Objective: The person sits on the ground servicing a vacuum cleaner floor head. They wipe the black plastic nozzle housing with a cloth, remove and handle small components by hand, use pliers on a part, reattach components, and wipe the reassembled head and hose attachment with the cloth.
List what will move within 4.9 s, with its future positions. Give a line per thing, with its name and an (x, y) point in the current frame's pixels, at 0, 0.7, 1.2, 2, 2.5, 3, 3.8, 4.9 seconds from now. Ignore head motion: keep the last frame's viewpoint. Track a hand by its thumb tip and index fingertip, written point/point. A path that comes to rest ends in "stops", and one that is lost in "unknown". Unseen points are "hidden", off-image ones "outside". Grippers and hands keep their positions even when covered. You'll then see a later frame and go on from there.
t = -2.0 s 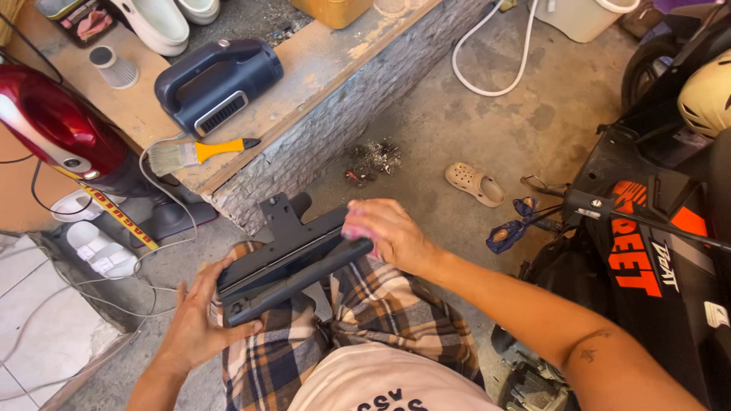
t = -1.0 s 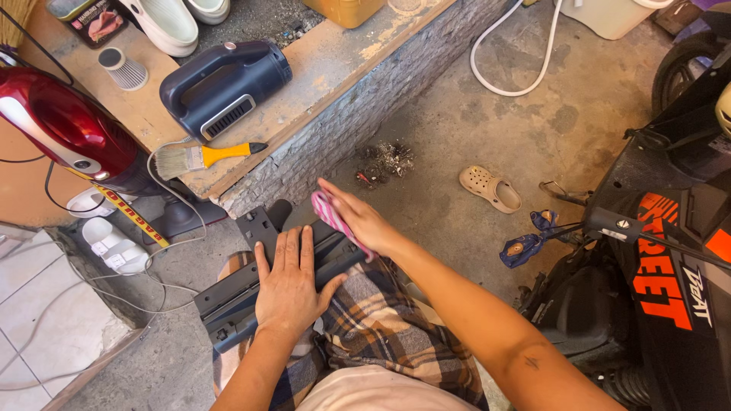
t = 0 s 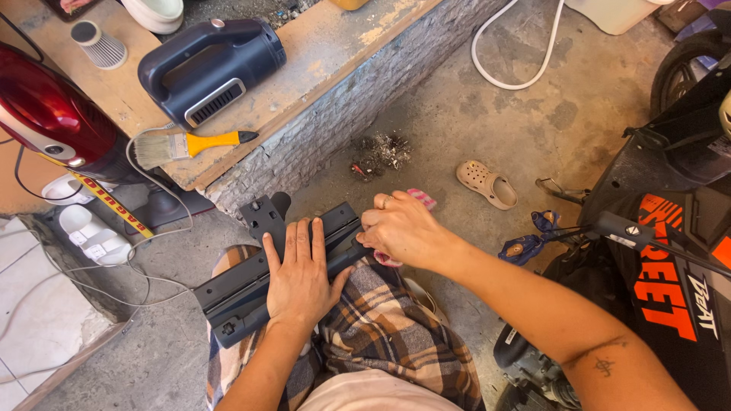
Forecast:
black vacuum floor head: (281, 272) (288, 276) (291, 278) stops
pink striped cloth: (402, 231) (391, 265) (400, 277) (411, 274) (415, 245) (420, 237) (414, 275) (415, 271)
small black wheel: (364, 246) (369, 252) (370, 256) (372, 261) hidden hidden (374, 259) hidden
left hand: (349, 271)/(315, 218) (356, 282)/(325, 226) (358, 292)/(334, 232) (359, 290)/(334, 230) (357, 288)/(330, 230) (358, 287)/(332, 229) (361, 288)/(334, 229) (366, 284)/(332, 231)
right hand: (366, 245)/(359, 241) (381, 245)/(386, 241) (380, 272)/(377, 265) (391, 280)/(374, 254) (388, 277)/(374, 268) (389, 277)/(371, 263) (388, 265)/(380, 235) (375, 247)/(367, 246)

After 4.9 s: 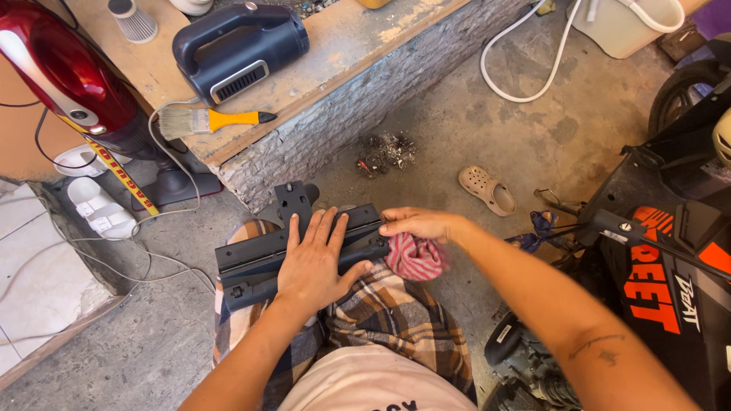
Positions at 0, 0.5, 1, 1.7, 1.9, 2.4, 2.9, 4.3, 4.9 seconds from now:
black vacuum floor head: (299, 253) (257, 260) (205, 285) (199, 291) (206, 271) (207, 262) (215, 263) (208, 260) (216, 273)
pink striped cloth: (415, 257) (373, 278) (328, 319) (323, 314) (319, 289) (315, 264) (315, 261) (351, 245) (314, 273)
small black wheel: hidden (333, 242) hidden hidden hidden hidden hidden (295, 211) (290, 212)
left hand: (367, 265)/(338, 212) (324, 262)/(280, 204) (292, 294)/(229, 229) (287, 313)/(282, 272) (290, 284)/(289, 250) (297, 248)/(286, 221) (299, 245)/(286, 219) (295, 245)/(244, 161) (282, 233)/(249, 173)
right hand: (378, 231)/(370, 232) (347, 249)/(313, 207) (300, 305)/(276, 217) (297, 297)/(278, 203) (300, 278)/(277, 188) (304, 233)/(267, 199) (305, 228)/(271, 199) (316, 214)/(305, 178) (307, 226)/(313, 208)

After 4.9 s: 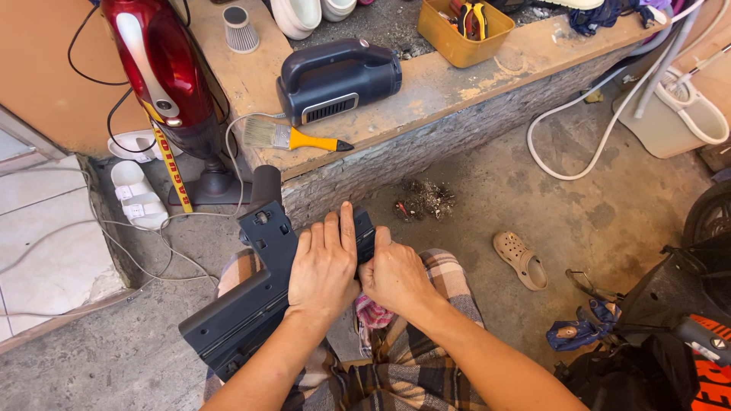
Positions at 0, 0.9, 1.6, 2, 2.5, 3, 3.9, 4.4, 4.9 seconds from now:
black vacuum floor head: (280, 291) (278, 291) (281, 292) (280, 289) (278, 285) (282, 287) (380, 315) (389, 330) (389, 330)
pink striped cloth: (372, 311) (397, 275) (392, 290) (384, 302) (386, 277) (389, 276) (464, 248) (411, 244) (410, 256)
small black wheel: (373, 247) (368, 248) (371, 250) (372, 248) (373, 245) (406, 237) (457, 200) (413, 196) (410, 210)
left hand: (350, 263)/(340, 199) (358, 283)/(330, 198) (358, 278)/(336, 202) (346, 276)/(337, 203) (358, 279)/(330, 196) (360, 283)/(330, 194) (421, 335)/(419, 284) (415, 207)/(416, 185) (407, 219)/(412, 208)
right hand: (374, 262)/(383, 244) (374, 263)/(369, 246) (369, 261)/(377, 242) (370, 261)/(376, 246) (375, 248)/(376, 238) (395, 240)/(396, 233) (470, 193)/(456, 194) (420, 192)/(417, 193) (410, 215)/(415, 205)

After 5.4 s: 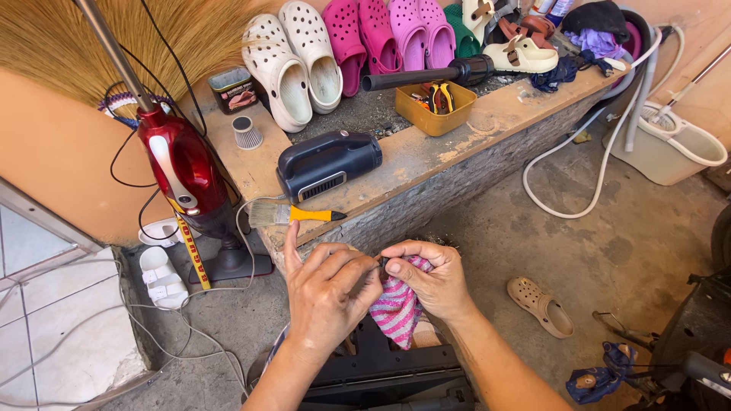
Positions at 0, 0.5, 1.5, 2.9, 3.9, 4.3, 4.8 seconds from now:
pink striped cloth: (395, 306) (388, 304) (372, 303) (375, 290) (383, 293) (376, 299) (370, 297)
small black wheel: (383, 263) (377, 258) (360, 253) (361, 242) (367, 242) (367, 244) (357, 252)
left hand: (373, 268)/(372, 265) (356, 267)/(352, 265) (353, 257)/(349, 251) (344, 269)/(347, 275) (321, 243)/(320, 231) (361, 253)/(358, 244) (349, 255)/(341, 255)
right hand: (391, 265)/(388, 253) (385, 258)/(379, 251) (368, 254)/(359, 246) (363, 247)/(355, 241) (377, 246)/(368, 231) (372, 248)/(370, 238) (360, 257)/(357, 247)

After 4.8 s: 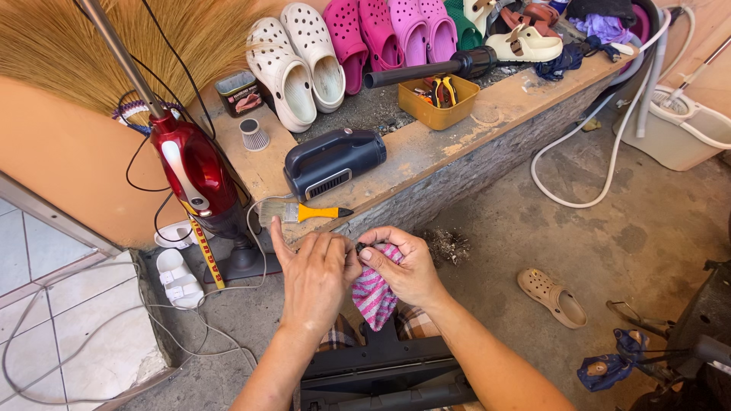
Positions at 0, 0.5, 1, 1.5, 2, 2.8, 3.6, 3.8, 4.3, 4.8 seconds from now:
small black wheel: (360, 248) (356, 251) (367, 241) (369, 251) (364, 252) (362, 261) (356, 253) (350, 252) (346, 255) (359, 245)
left hand: (352, 252)/(344, 251) (352, 258)/(343, 261) (346, 260)/(338, 258) (253, 261)/(249, 262) (356, 264)/(356, 245) (353, 259)/(347, 256) (258, 261)/(255, 253) (314, 262)/(308, 235) (339, 263)/(333, 251) (304, 245)/(296, 242)
right hand: (363, 253)/(360, 243) (363, 253)/(355, 242) (366, 241)/(362, 239) (378, 252)/(367, 242) (372, 257)/(369, 246) (367, 266)/(367, 254) (361, 261)/(357, 248) (354, 259)/(352, 246) (352, 263)/(351, 251) (362, 252)/(360, 239)

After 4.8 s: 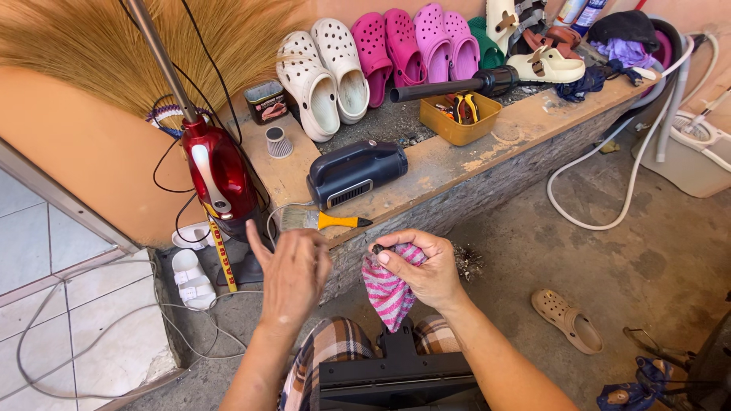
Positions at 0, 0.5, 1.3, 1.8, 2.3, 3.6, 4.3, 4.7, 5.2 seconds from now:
pink striped cloth: (389, 290) (384, 298) (387, 294) (393, 298) (392, 303) (389, 295) (388, 306) stops
left hand: (325, 247)/(318, 244) (354, 261)/(349, 238) (364, 260)/(352, 256) (318, 240)/(312, 238) (372, 263)/(371, 253) (280, 247)/(276, 256) (379, 263)/(378, 244) (370, 261)/(370, 250) (369, 255)/(359, 250)

